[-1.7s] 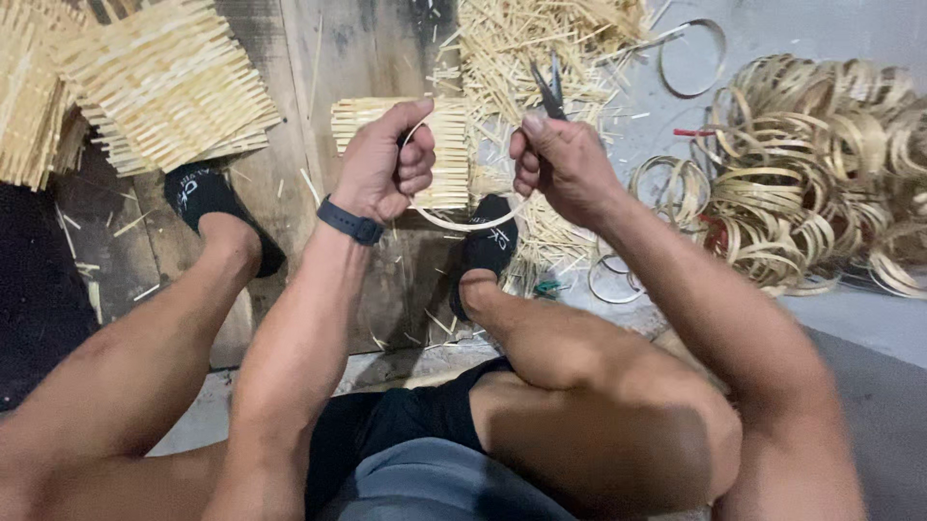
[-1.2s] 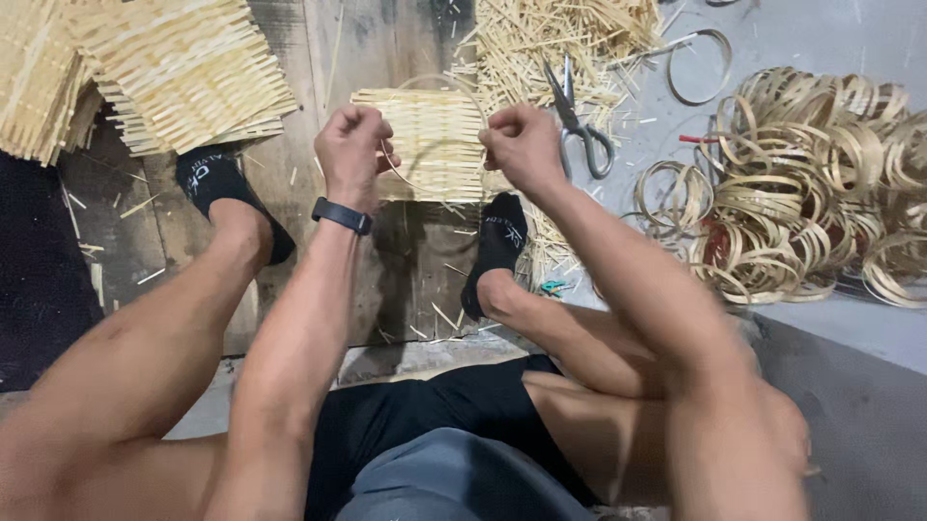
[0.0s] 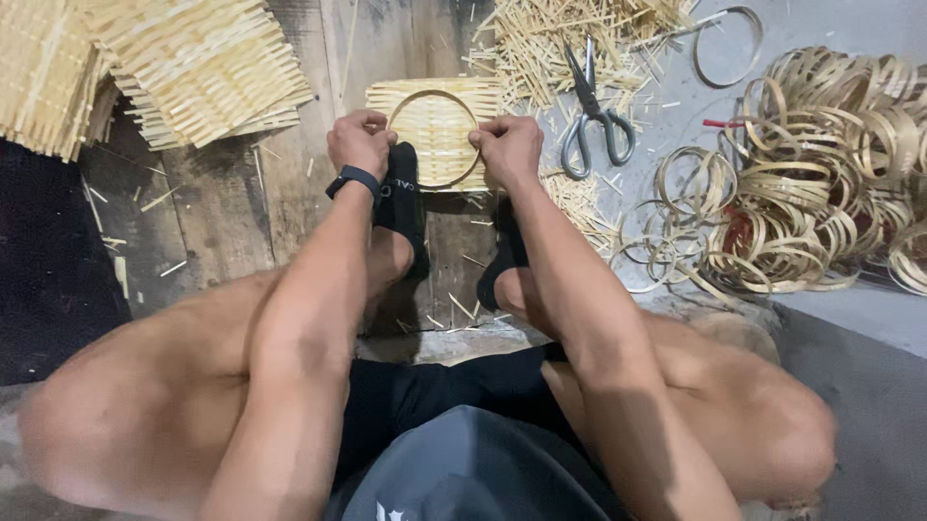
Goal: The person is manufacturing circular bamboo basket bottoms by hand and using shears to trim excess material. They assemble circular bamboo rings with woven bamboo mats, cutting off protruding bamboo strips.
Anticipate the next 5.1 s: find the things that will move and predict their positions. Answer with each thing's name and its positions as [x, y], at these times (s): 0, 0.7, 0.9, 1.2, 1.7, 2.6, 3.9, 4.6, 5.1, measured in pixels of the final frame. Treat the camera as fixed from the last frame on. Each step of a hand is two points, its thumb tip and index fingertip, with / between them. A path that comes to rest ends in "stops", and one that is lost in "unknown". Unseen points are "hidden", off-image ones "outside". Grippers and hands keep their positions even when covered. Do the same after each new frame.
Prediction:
large metal shears: [591, 110] [591, 110] [591, 110] [591, 110] [591, 110] [583, 121] [533, 136] stops
thin bamboo ring: [433, 139] [445, 149] [450, 145] [448, 136] [445, 144] [425, 122] [460, 121] [461, 122] [460, 130]
woven bamboo mat: [435, 133] [435, 133] [457, 134] [456, 130] [445, 143] [429, 122] [459, 122] [457, 121] [460, 131]
round wooden mold with block handle: hidden hidden hidden hidden hidden [428, 124] [464, 126] stops
left hand: [389, 134]/[382, 124] [417, 110]/[412, 100] [451, 99]/[450, 90] [440, 84]/[442, 86] [436, 89]/[427, 101] [442, 145]/[425, 89] [456, 158]/[474, 103] [475, 153]/[485, 114] [462, 152]/[455, 102]
right hand: [475, 135]/[482, 129] [458, 167]/[461, 182] [438, 184]/[438, 201] [448, 167]/[446, 189] [471, 112]/[483, 142] [579, 173]/[599, 150] [549, 151]/[564, 140] [542, 151]/[562, 134] [546, 147]/[560, 132]

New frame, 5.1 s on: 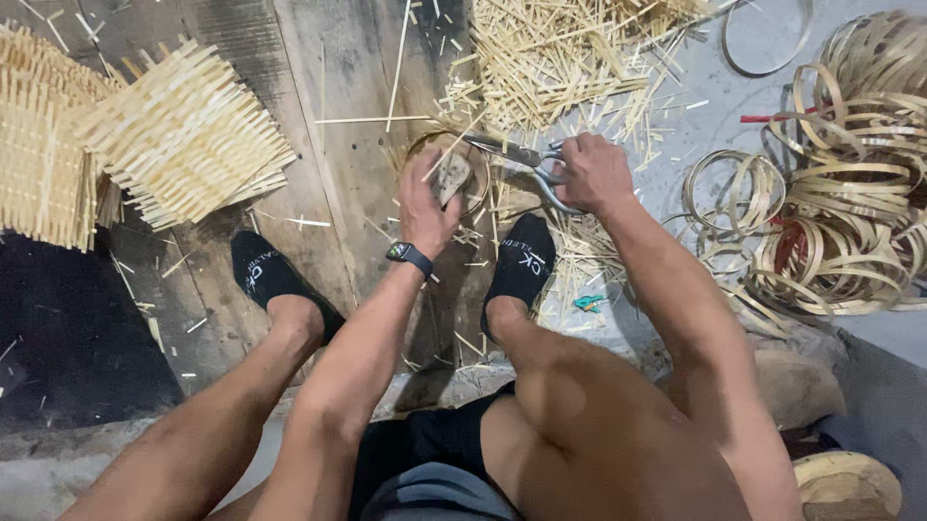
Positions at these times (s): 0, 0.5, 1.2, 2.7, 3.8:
large metal shears: [533, 161] [521, 163] [520, 158] [592, 123] [592, 123]
thin bamboo ring: [446, 175] [446, 180] [444, 177] [441, 183] [386, 108]
woven bamboo mat: [446, 175] [446, 180] [444, 177] [441, 183] [386, 108]
round wooden mold with block handle: [449, 175] [450, 180] [447, 180] [442, 182] [508, 192]
left hand: [452, 195]/[436, 149] [443, 202]/[462, 160] [464, 211]/[450, 157] [415, 202]/[421, 200] [335, 91]/[337, 93]
right hand: [550, 171]/[566, 152] [543, 179]/[565, 159] [552, 172]/[567, 155] [475, 199]/[478, 204] [522, 188]/[520, 187]

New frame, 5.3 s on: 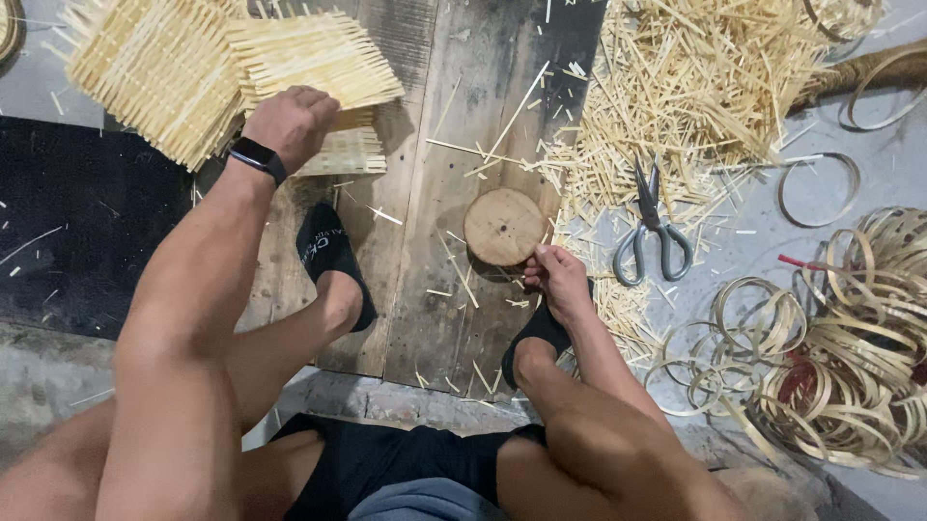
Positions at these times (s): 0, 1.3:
woven bamboo mat: [314, 62] [499, 224]
left hand: [323, 118]/[324, 112] [465, 223]/[454, 211]

